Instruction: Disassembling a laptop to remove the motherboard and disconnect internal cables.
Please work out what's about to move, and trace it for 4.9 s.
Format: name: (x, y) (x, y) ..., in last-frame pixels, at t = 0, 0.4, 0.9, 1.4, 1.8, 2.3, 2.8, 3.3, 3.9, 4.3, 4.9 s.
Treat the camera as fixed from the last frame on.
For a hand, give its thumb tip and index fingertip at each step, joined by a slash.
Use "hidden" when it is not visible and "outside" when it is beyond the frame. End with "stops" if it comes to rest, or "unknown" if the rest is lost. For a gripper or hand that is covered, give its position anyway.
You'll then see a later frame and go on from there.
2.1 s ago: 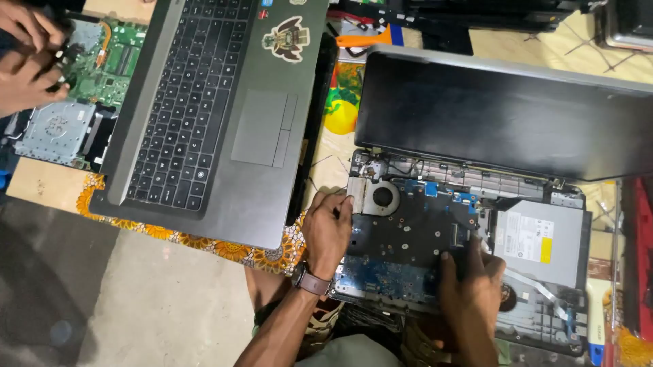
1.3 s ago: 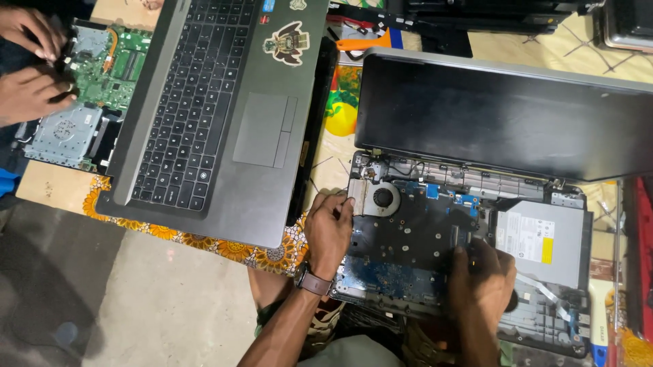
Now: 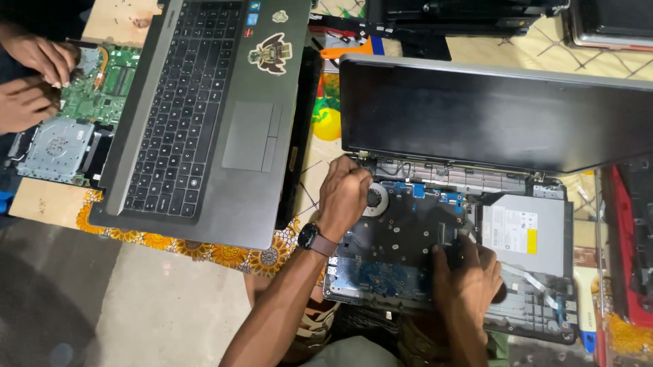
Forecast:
left hand: (370, 178)/(367, 183) (381, 185)/(380, 173) (384, 182)/(385, 178) (350, 190)/(357, 182) (342, 219)/(341, 202) (351, 226)/(349, 204) (432, 308)/(448, 264) (419, 310)/(444, 270) (413, 312)/(444, 271) (417, 301)/(443, 264) (431, 314)/(447, 261)
right hand: (433, 251)/(462, 234) (433, 249)/(463, 237) (403, 221)/(421, 199) (387, 218)/(402, 191) (385, 227)/(401, 196) (479, 296)/(480, 281) (460, 320)/(470, 277) (473, 319)/(475, 289) (462, 315)/(471, 290) (457, 303)/(467, 288) (459, 303)/(467, 286)

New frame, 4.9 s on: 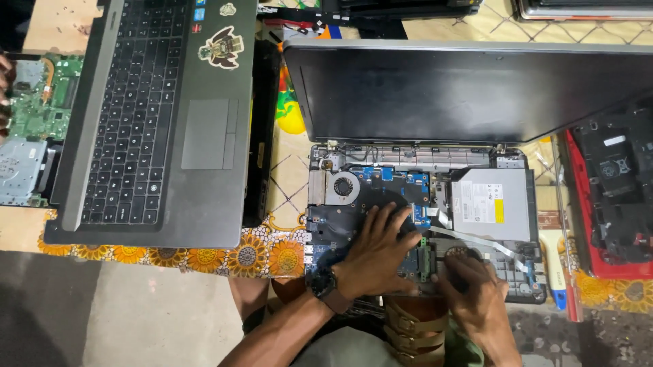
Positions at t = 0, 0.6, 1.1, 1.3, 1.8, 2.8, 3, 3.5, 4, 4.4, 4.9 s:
left hand: (412, 293)/(421, 238) (427, 283)/(424, 238) (423, 278)/(423, 240) (423, 279)/(422, 240) (416, 260)/(424, 236) (423, 259)/(416, 245) (421, 257)/(416, 243) (419, 258)/(416, 245) (419, 259)/(420, 242) (415, 269)/(418, 239) (416, 270)/(420, 241)
right hand: (436, 278)/(443, 261) (433, 270)/(440, 268) (441, 273)/(441, 261) (448, 285)/(448, 259) (447, 277)/(444, 260) (429, 242)/(442, 259) (432, 242)/(441, 258) (432, 242)/(440, 256) (434, 244)/(424, 243) (442, 249)/(431, 251) (439, 247)/(424, 244)

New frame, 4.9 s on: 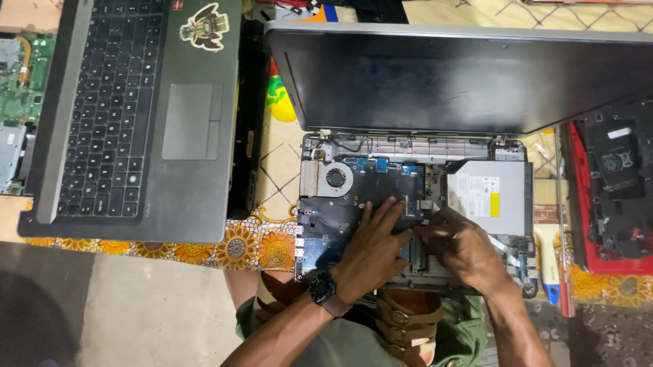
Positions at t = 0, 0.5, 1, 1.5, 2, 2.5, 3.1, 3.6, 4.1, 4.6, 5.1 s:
left hand: (406, 263)/(411, 234) (404, 264)/(409, 235) (314, 206)/(308, 181) (302, 203)/(305, 188) (305, 180)/(303, 181) (289, 220)/(292, 201) (291, 231)/(296, 223) (292, 230)/(298, 217) (297, 207)/(299, 208) (296, 205)/(297, 204) (284, 203)/(293, 218)
right hand: (430, 240)/(415, 237) (424, 238)/(415, 235) (432, 230)/(425, 222) (443, 224)/(437, 212) (441, 221)/(438, 209) (439, 222)/(436, 211) (314, 273)/(306, 232) (339, 276)/(326, 248) stops

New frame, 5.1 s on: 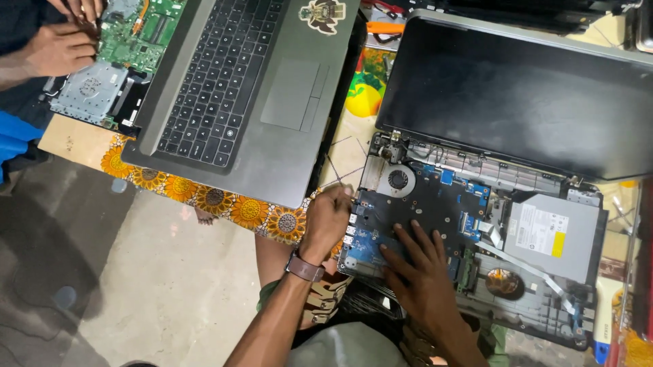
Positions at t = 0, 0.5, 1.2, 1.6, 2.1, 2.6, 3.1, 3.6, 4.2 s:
left hand: (348, 192)/(352, 208) (351, 196)/(358, 194) (353, 199)/(356, 203) (348, 204)/(356, 206) (350, 206)/(358, 205) (353, 210)/(359, 208) (354, 233)/(354, 231) (347, 252)/(351, 229) (361, 247)/(350, 226)
right hand: (384, 271)/(380, 248) (387, 275)/(387, 258) (386, 272)/(383, 257) (388, 273)/(384, 259) (393, 281)/(381, 256) (392, 277)/(382, 256) (391, 278)/(384, 257) (394, 276)/(384, 255) (398, 277)/(384, 255)

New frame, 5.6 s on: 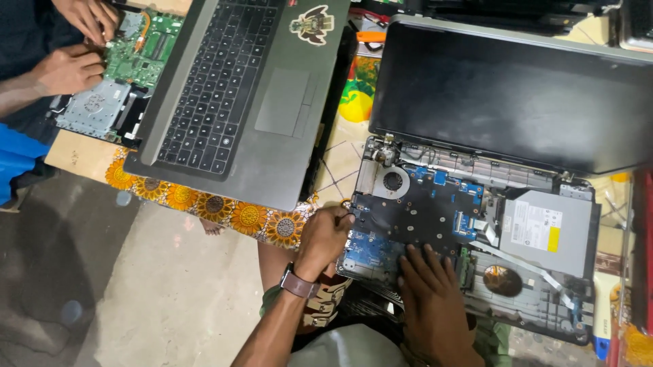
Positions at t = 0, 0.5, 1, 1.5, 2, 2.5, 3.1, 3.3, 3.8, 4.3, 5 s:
left hand: (353, 222)/(351, 220) (381, 231)/(347, 206) (450, 250)/(451, 209) (442, 293)/(463, 217) (479, 273)/(473, 196) (484, 240)/(451, 207) (475, 240)/(462, 196) (471, 241)/(471, 190) (403, 187)/(402, 172) (380, 167)/(370, 169) (394, 162)/(365, 153)
right hand: (401, 283)/(400, 258) (406, 289)/(403, 263) (537, 339)/(530, 356) (508, 313)/(504, 307) (508, 305)/(513, 298) (505, 315)/(507, 303) (518, 228)/(507, 208) (490, 223)/(478, 198) (480, 210)/(475, 202) (483, 191)/(484, 188) (437, 163)/(443, 153)

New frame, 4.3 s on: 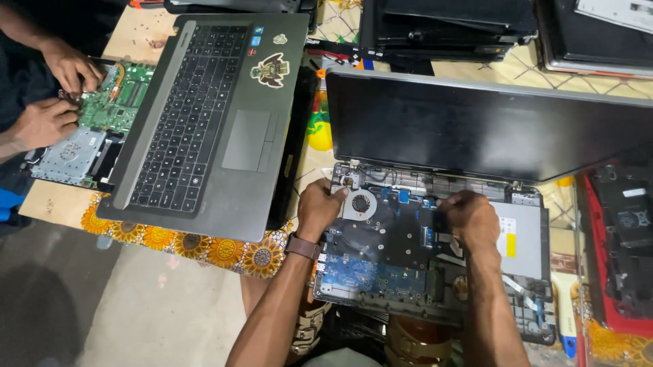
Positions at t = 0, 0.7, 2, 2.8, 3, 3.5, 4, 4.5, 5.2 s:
blue motherboard with black shield and fan: (380, 243) (380, 243) (380, 243) (380, 243) (381, 244) (386, 242) (392, 241) (398, 240) (395, 224)
left hand: (345, 192)/(337, 194) (355, 187)/(329, 181) (347, 234)/(326, 222) (339, 260)/(327, 275) (337, 254)/(320, 248) (339, 252)/(315, 255) (309, 264)/(351, 234) (358, 261)/(373, 250) (368, 256)/(376, 232)
right hand: (442, 206)/(444, 203) (395, 184)/(401, 175) (378, 236)/(380, 208) (385, 277)/(388, 247) (403, 302)/(410, 267) (403, 325)/(407, 278) (455, 308)/(418, 281) (459, 315)/(430, 282) (478, 282)/(460, 266)

